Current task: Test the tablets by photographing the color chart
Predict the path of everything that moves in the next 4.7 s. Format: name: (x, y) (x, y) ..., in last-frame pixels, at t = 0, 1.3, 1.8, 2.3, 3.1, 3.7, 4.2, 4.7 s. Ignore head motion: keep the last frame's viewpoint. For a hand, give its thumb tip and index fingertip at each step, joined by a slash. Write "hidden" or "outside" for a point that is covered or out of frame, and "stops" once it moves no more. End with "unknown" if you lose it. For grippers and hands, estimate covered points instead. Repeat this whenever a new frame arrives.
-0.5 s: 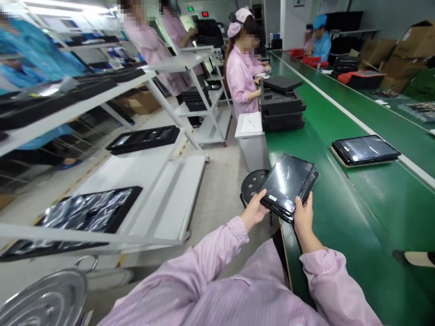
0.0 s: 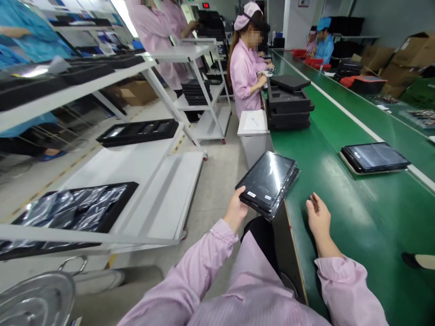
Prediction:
small stack of black tablets: (268, 184) hidden (245, 129) stops
black tablet in clear film: (375, 157) (375, 157) (375, 157) (375, 204) outside outside outside outside
right hand: (308, 202)/(311, 194) (280, 190)/(279, 176) (401, 195)/(407, 199) (391, 217)/(378, 211) outside outside outside outside

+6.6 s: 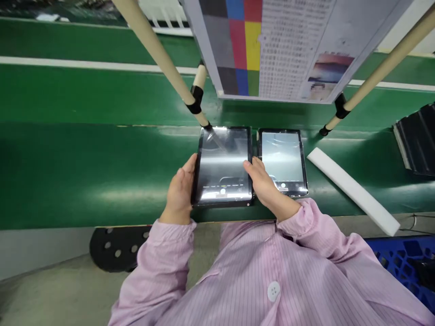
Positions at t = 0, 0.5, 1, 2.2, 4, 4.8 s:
long white foam strip: (353, 191) (340, 178) (316, 153) (290, 156) (350, 172) (331, 153)
left hand: (179, 166)/(200, 157) (209, 176)/(206, 155) (229, 202)/(208, 168) (227, 209)/(231, 197) (237, 202)/(242, 190) (218, 198)/(194, 165)
right hand: (242, 160)/(244, 156) (340, 186)/(349, 167) (322, 169)/(326, 146) (294, 164)/(283, 153) (343, 183)/(352, 166) (302, 180)/(313, 160)

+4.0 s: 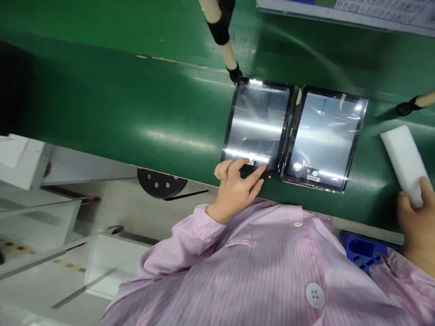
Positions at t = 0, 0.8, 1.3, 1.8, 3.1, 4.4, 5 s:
black tablet in clear film: (258, 127) (258, 127) (261, 129) (258, 126) outside (302, 132) (264, 134)
long white foam strip: (415, 181) (432, 215) stops
left hand: (257, 178)/(266, 167) (238, 166)/(218, 123) (229, 118)/(229, 130) (223, 120)/(229, 107) (305, 213)/(224, 106) (216, 162)/(221, 115) (214, 139)/(219, 118)
right hand: (393, 190)/(424, 174) (344, 174)/(369, 151) unknown

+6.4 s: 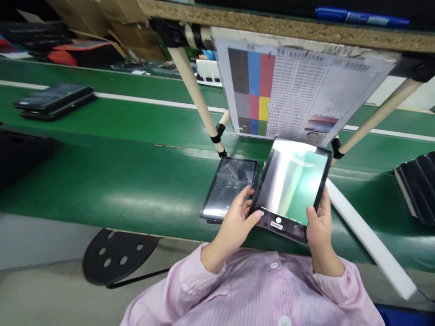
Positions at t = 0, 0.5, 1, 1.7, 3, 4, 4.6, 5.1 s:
black tablet in clear film: (292, 188) (277, 154) (279, 152) (265, 163) (278, 195) (278, 195) (278, 195) (288, 196)
left hand: (260, 209)/(250, 185) (263, 219)/(212, 173) (264, 223)/(211, 177) (206, 200)/(213, 171) (244, 208)/(242, 188) (236, 200)/(241, 194) (251, 205)/(252, 189) (275, 206)/(273, 187)
right hand: (306, 202)/(321, 183) (318, 177)/(278, 166) (318, 183)/(279, 162) (316, 188)/(279, 170) (289, 194)/(282, 184) (301, 204)/(292, 197) (309, 200)/(307, 186) (316, 188)/(308, 177)

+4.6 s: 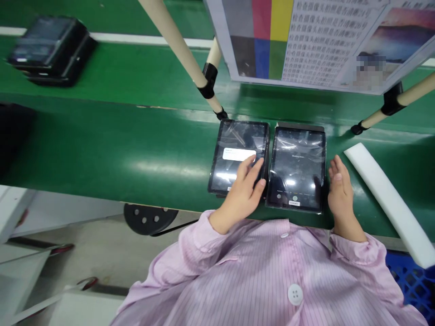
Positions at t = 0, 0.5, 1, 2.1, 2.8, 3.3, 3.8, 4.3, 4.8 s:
black tablet in clear film: (297, 168) (309, 168) (312, 171) (249, 162) (257, 179) (329, 188) (424, 167) (416, 161) (410, 156)
left hand: (264, 179)/(264, 160) (293, 179)/(289, 156) (294, 187)/(293, 167) (221, 161)/(222, 146) (243, 175)/(245, 176) (319, 183)/(312, 185) (399, 199)/(388, 180) (314, 180)/(312, 174) (315, 182)/(310, 174)
right hand: (336, 174)/(334, 155) (348, 159)/(335, 144) (354, 171)/(345, 156) (270, 146)/(274, 131) (288, 174)/(280, 158) (427, 239)/(405, 206) outside unknown

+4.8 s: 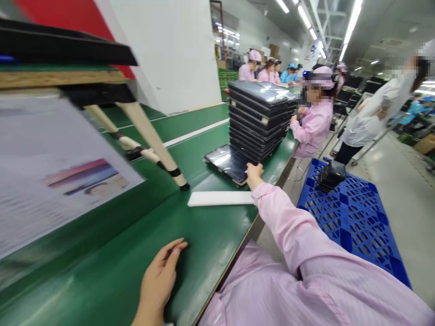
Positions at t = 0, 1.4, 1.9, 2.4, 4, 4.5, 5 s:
thick stack of black tablets: hidden hidden hidden hidden outside (178, 258) (191, 237)
right hand: (244, 159)/(249, 156) (174, 237)/(144, 229) (118, 322)/(100, 307) (116, 323)/(101, 304) (126, 290)/(143, 255) (180, 221)/(184, 209) (192, 213)/(195, 206)

